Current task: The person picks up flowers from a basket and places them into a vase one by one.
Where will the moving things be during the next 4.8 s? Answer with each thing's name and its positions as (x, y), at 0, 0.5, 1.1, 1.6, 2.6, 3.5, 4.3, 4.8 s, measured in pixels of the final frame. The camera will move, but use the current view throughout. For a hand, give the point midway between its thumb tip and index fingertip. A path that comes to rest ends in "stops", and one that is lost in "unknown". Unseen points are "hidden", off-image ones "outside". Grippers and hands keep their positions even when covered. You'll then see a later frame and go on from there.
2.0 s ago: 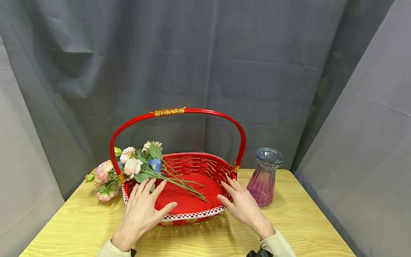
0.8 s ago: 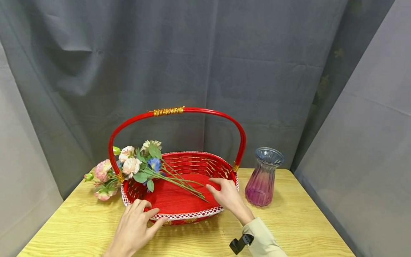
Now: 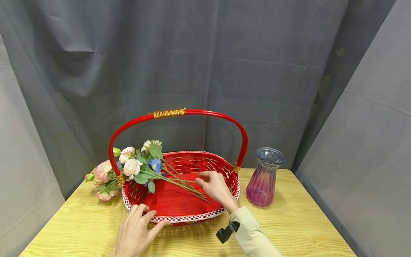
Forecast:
pale peach rose sprig: (136, 169) (136, 169) (136, 169) (136, 169) (137, 168) (141, 152) (159, 150) (175, 150)
right hand: (202, 176) (199, 170) (191, 169) (182, 172) (178, 181) (181, 170) (200, 168) (214, 172)

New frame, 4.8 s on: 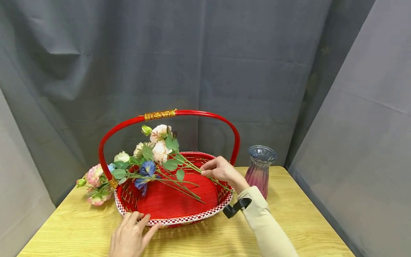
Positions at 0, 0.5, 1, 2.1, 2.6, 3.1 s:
pale peach rose sprig: (167, 151) (178, 153) (208, 149) (225, 109) (228, 96) (239, 88)
right hand: (207, 172) (217, 173) (234, 170) (250, 143) (252, 130) (256, 124)

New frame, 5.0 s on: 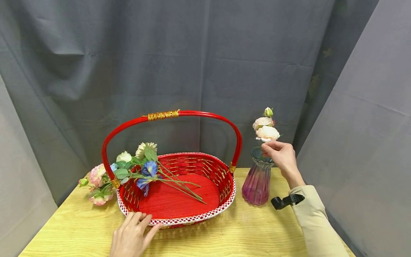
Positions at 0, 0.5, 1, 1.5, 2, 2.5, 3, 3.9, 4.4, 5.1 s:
pink rose sprig: (121, 173) (121, 173) (121, 173) (121, 173) (121, 173) (121, 173) (121, 173) (122, 173) (122, 165) (131, 150)
right hand: (266, 144) (248, 150) (233, 158) (213, 162) (200, 163) (184, 168) (171, 173) (167, 180) (164, 175) (170, 168)

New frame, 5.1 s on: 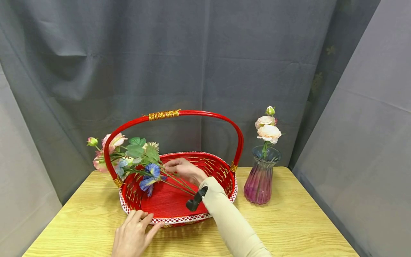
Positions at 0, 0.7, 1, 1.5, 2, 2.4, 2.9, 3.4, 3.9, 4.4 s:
pink rose sprig: (132, 150) (146, 142) (149, 143) (161, 134) (155, 134) (166, 137) (190, 141) (207, 144) (220, 132) (227, 117)
right hand: (171, 167) (182, 158) (189, 160) (200, 155) (196, 153) (204, 156) (227, 161) (244, 165) (253, 159) (258, 148)

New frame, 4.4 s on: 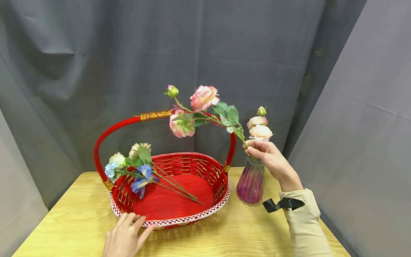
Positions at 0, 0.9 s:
pink rose sprig: (220, 117) (220, 94)
right hand: (250, 148) (250, 125)

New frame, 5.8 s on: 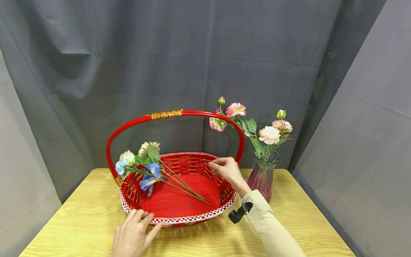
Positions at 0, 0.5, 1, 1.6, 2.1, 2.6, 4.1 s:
cream daisy with green leaf: (153, 153) (153, 153) (153, 153) (153, 153) (153, 153) (155, 154) (150, 138)
right hand: (215, 163) (207, 163) (198, 166) (191, 171) (190, 175) (189, 178) (185, 158)

